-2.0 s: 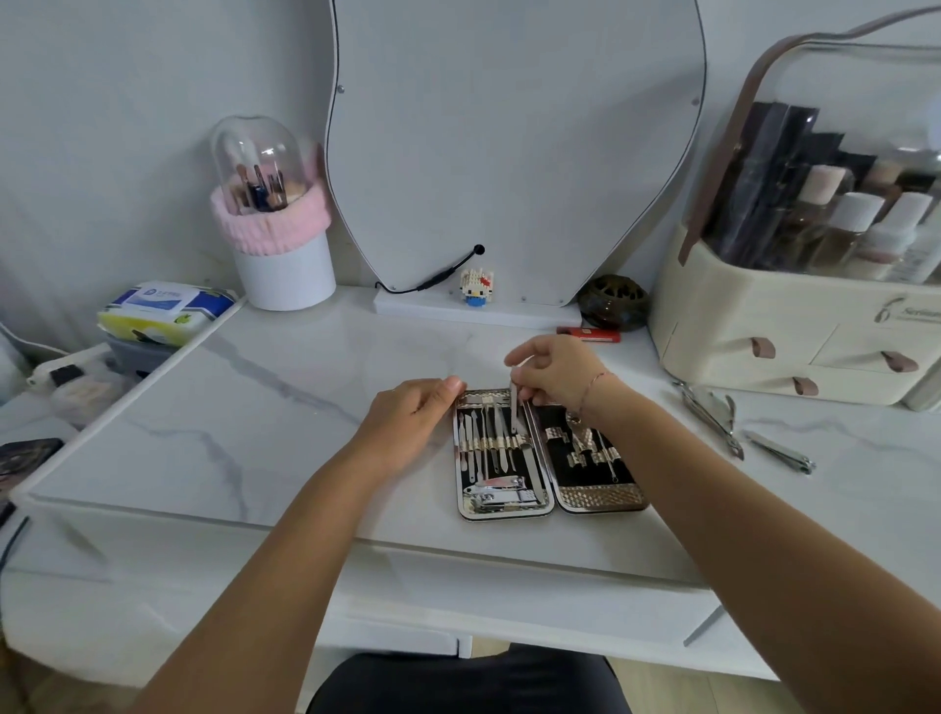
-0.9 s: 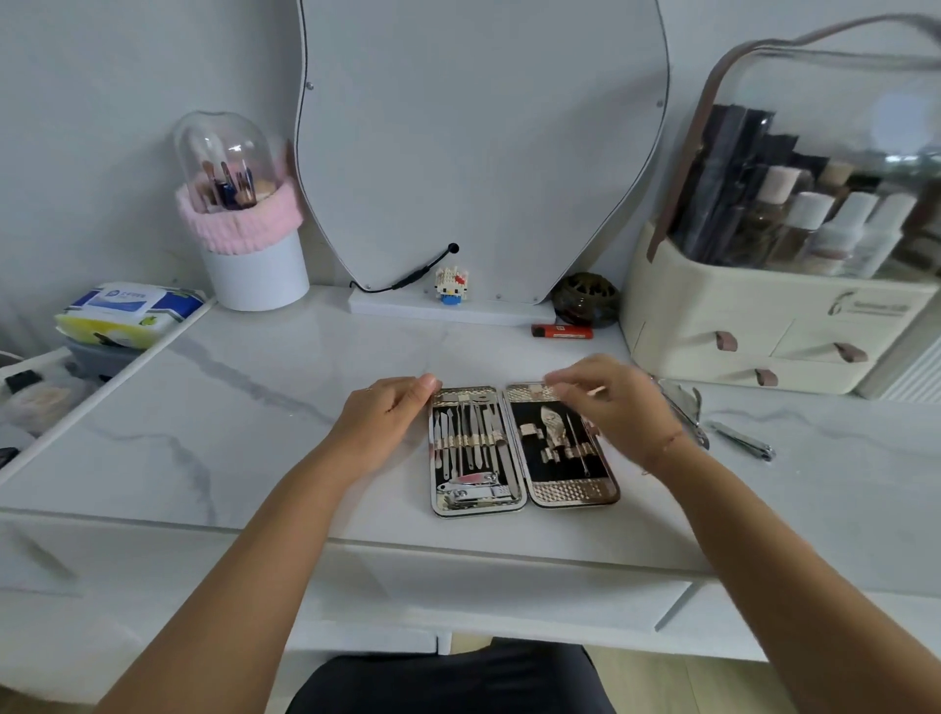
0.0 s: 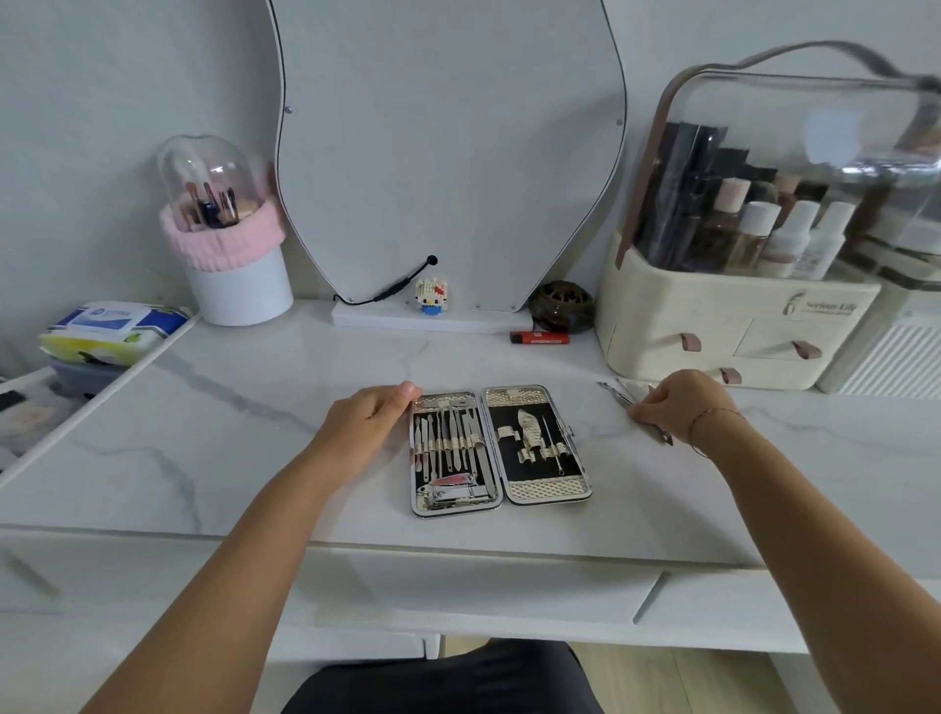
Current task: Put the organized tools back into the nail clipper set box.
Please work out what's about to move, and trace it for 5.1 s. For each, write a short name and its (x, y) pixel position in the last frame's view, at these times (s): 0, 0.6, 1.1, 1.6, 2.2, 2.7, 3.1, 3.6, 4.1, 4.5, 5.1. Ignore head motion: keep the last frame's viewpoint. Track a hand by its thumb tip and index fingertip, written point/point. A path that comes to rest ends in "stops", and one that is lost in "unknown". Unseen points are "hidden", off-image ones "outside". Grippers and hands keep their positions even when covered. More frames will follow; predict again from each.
slim steel pick with textured grip: (641, 395) (553, 376) (522, 394) (516, 405) (516, 435) (517, 440) (523, 448) stops
flat metal nail file: (631, 387) (631, 387) (631, 387) (631, 387) (631, 387) (631, 387) (631, 387) (631, 387) (635, 391) (597, 383) (537, 380)
right hand: (642, 412)/(662, 436) (549, 398)/(544, 344) (508, 401)/(506, 359) (509, 405)/(501, 359) (510, 409)/(501, 396) (503, 398)/(499, 399) (501, 404)/(505, 412) (644, 394)/(656, 402) (634, 413)/(646, 399) (615, 366)/(618, 362) (522, 360)/(529, 352)

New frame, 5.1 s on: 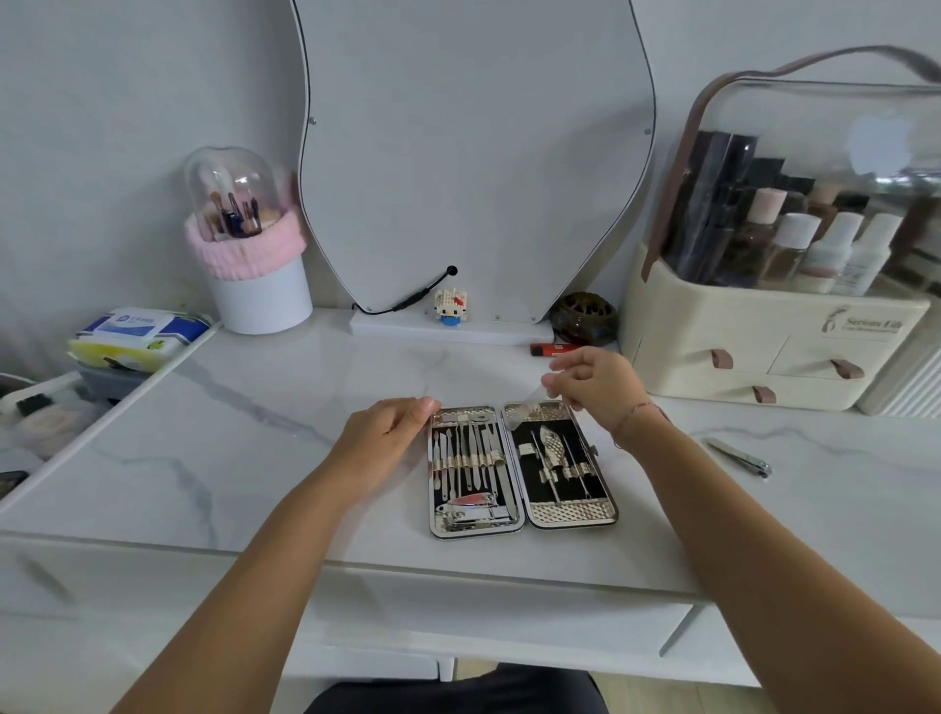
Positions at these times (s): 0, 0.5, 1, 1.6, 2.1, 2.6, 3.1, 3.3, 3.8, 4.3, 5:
flat metal nail file: (562, 397) (531, 422) (527, 437) (537, 472) stops
steel cuticle nipper: (663, 414) (663, 414) (663, 414) (656, 420) (650, 425) (620, 418) (546, 390) (555, 388) (592, 401) (591, 411) (570, 417)
left hand: (430, 397)/(446, 407) (429, 395)/(446, 409) (429, 393)/(446, 411) (427, 398)/(444, 410) (429, 393)/(444, 406) (432, 395)/(448, 418) (562, 399)/(558, 397) (551, 389)/(555, 388) (550, 408)/(539, 412) (567, 428)/(558, 430) (554, 419)/(555, 418)
right hand: (544, 375)/(551, 366) (541, 385)/(543, 380) (526, 396)/(521, 390) (606, 391)/(604, 388) (632, 425)/(636, 428) (585, 374)/(594, 380) (525, 360)/(536, 371) (550, 346)/(558, 356) (595, 366)/(586, 389) (594, 371)/(584, 397) (570, 394)/(553, 402)

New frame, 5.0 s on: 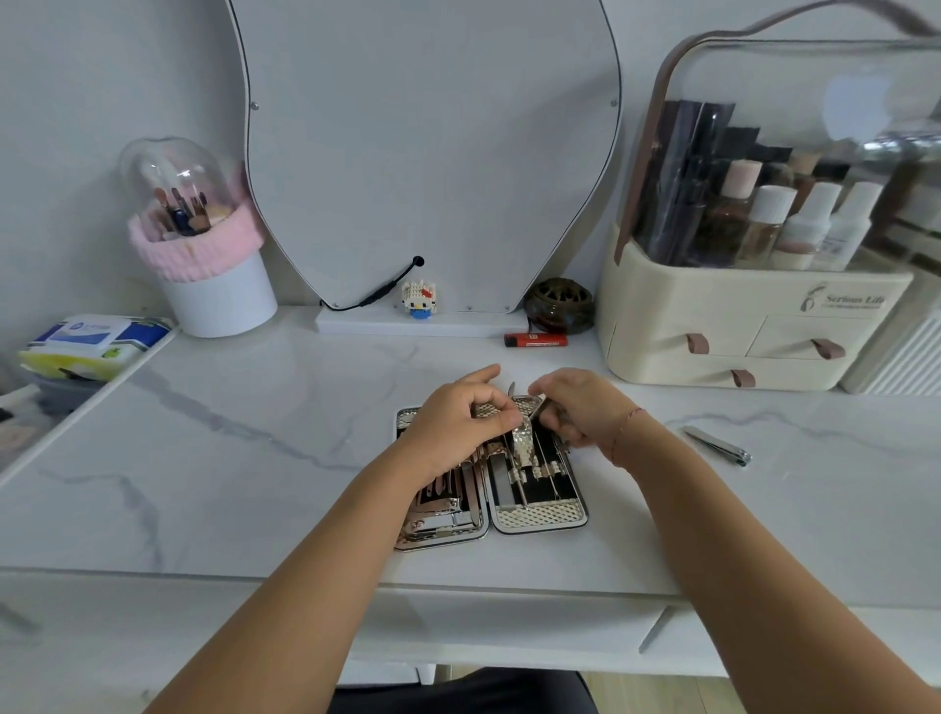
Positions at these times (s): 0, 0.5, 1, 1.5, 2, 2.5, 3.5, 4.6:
steel cuticle nipper: (525, 418) (532, 409) (520, 415) (522, 421) (523, 427) (519, 440) stops
left hand: (522, 415)/(524, 414) (523, 415)/(525, 416) (525, 417)/(526, 417) (523, 414)/(522, 416) (520, 418)/(517, 420) (492, 383)/(494, 377) (436, 411)/(441, 410) (434, 407)/(441, 417)
right hand: (541, 387)/(525, 396) (559, 385)/(529, 394) (518, 379)/(519, 396) (538, 385)/(530, 405) (532, 393)/(517, 405) (520, 411)/(527, 421) (511, 434)/(527, 431) (587, 417)/(604, 434)

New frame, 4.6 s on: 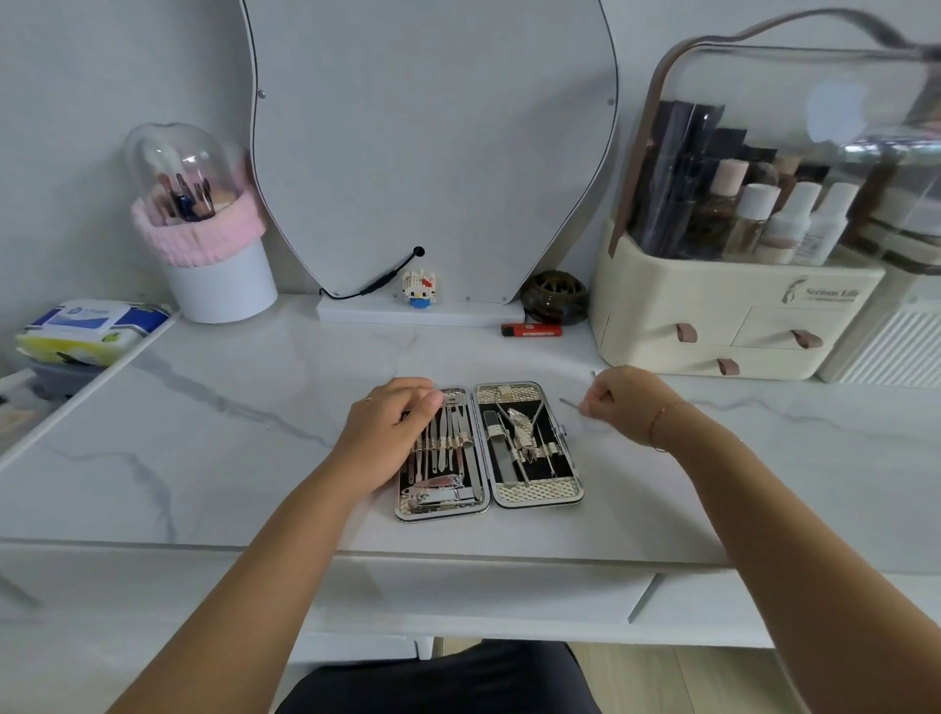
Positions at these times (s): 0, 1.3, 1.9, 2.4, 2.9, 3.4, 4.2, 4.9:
thin steel manicure stick: (576, 406) (549, 423) (548, 438) (546, 448) stops
thin steel needle tool: (597, 377) (597, 377) (597, 377) (597, 377) (594, 387) (549, 410) (552, 440) (553, 444)
right hand: (582, 402)/(598, 418) (542, 397)/(542, 397) (543, 412)/(538, 408) (601, 387)/(615, 402) (610, 389)/(630, 398) (545, 395)/(537, 378) (538, 408)/(535, 405) (582, 390)/(589, 394)

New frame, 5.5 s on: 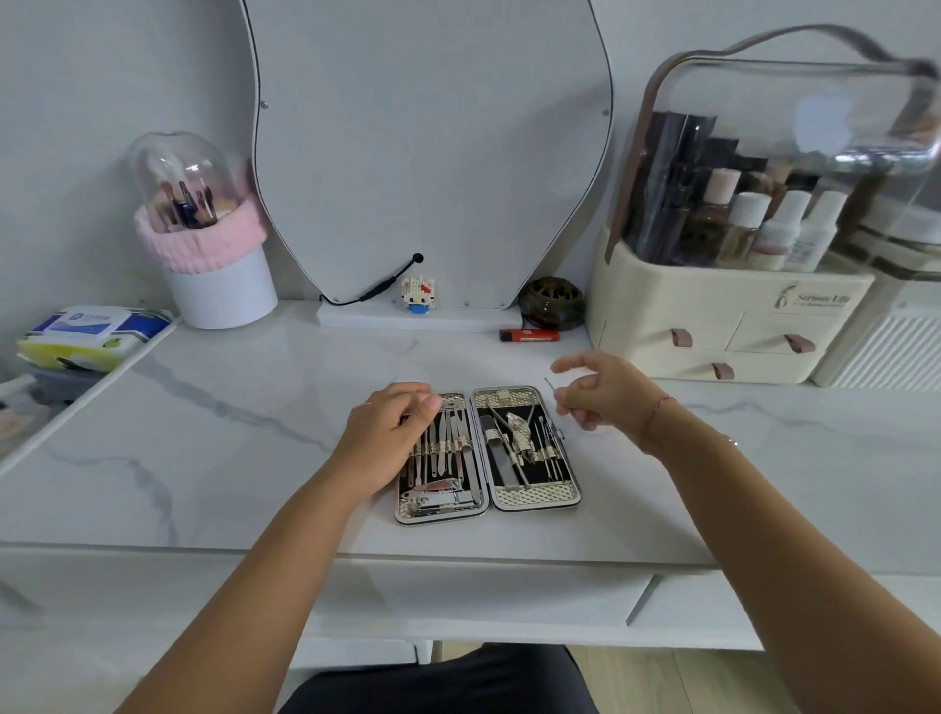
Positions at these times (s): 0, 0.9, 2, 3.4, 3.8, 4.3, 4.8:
thin steel loop-end needle: (556, 393) (549, 419) (559, 446) stops
steel nail clipper: (732, 442) (732, 442) (712, 431) (535, 378) (529, 401) (529, 383) (522, 380)
left hand: (437, 395)/(441, 406) (437, 394)/(441, 408) (434, 393)/(444, 398) (477, 382)/(487, 383) (493, 405)/(503, 392) (486, 398)/(485, 372) (482, 400)/(486, 383)
right hand: (556, 393)/(552, 375) (538, 393)/(538, 388) (681, 433)/(694, 422) (544, 364)/(542, 388) (540, 368)/(538, 382) (554, 356)/(551, 367) (545, 358)/(544, 371)

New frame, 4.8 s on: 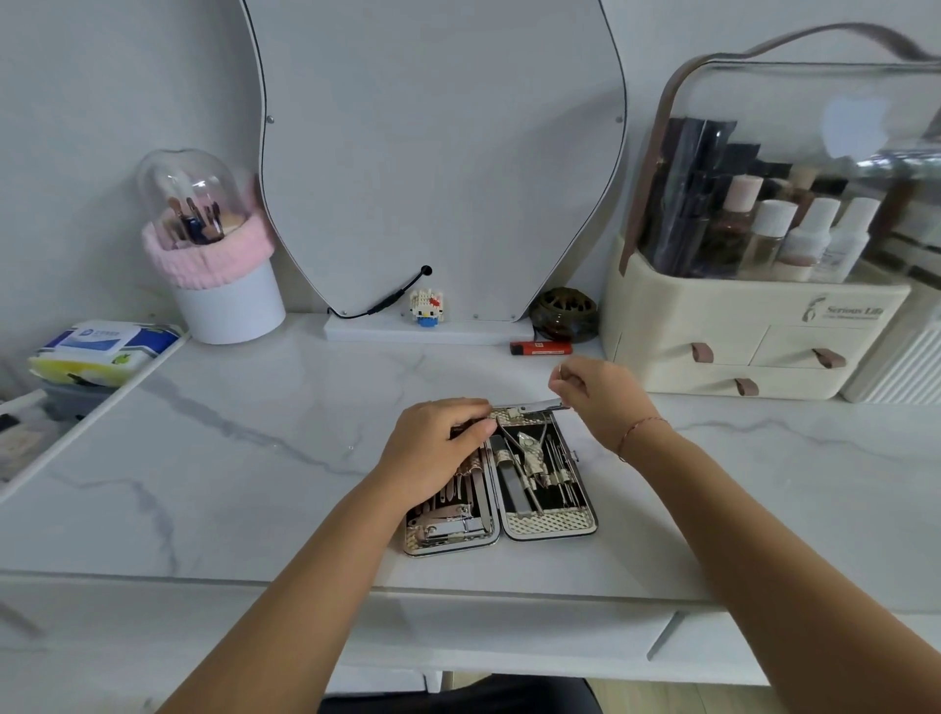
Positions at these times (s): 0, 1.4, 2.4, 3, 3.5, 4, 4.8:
steel nail clipper: (535, 408) (553, 391) (535, 390) (529, 368) (542, 381) (559, 402) (543, 405)
left hand: (492, 419)/(496, 401) (518, 388)/(515, 391) (512, 403)/(517, 423) (507, 377)/(530, 402) (518, 406)/(522, 441) (489, 405)/(494, 396) (485, 395)/(486, 408)
right hand: (558, 375)/(557, 387) (584, 368)/(568, 369) (534, 365)/(532, 388) (553, 363)/(541, 361) (542, 369)/(532, 377) (586, 375)/(571, 390) (562, 381)/(556, 400)

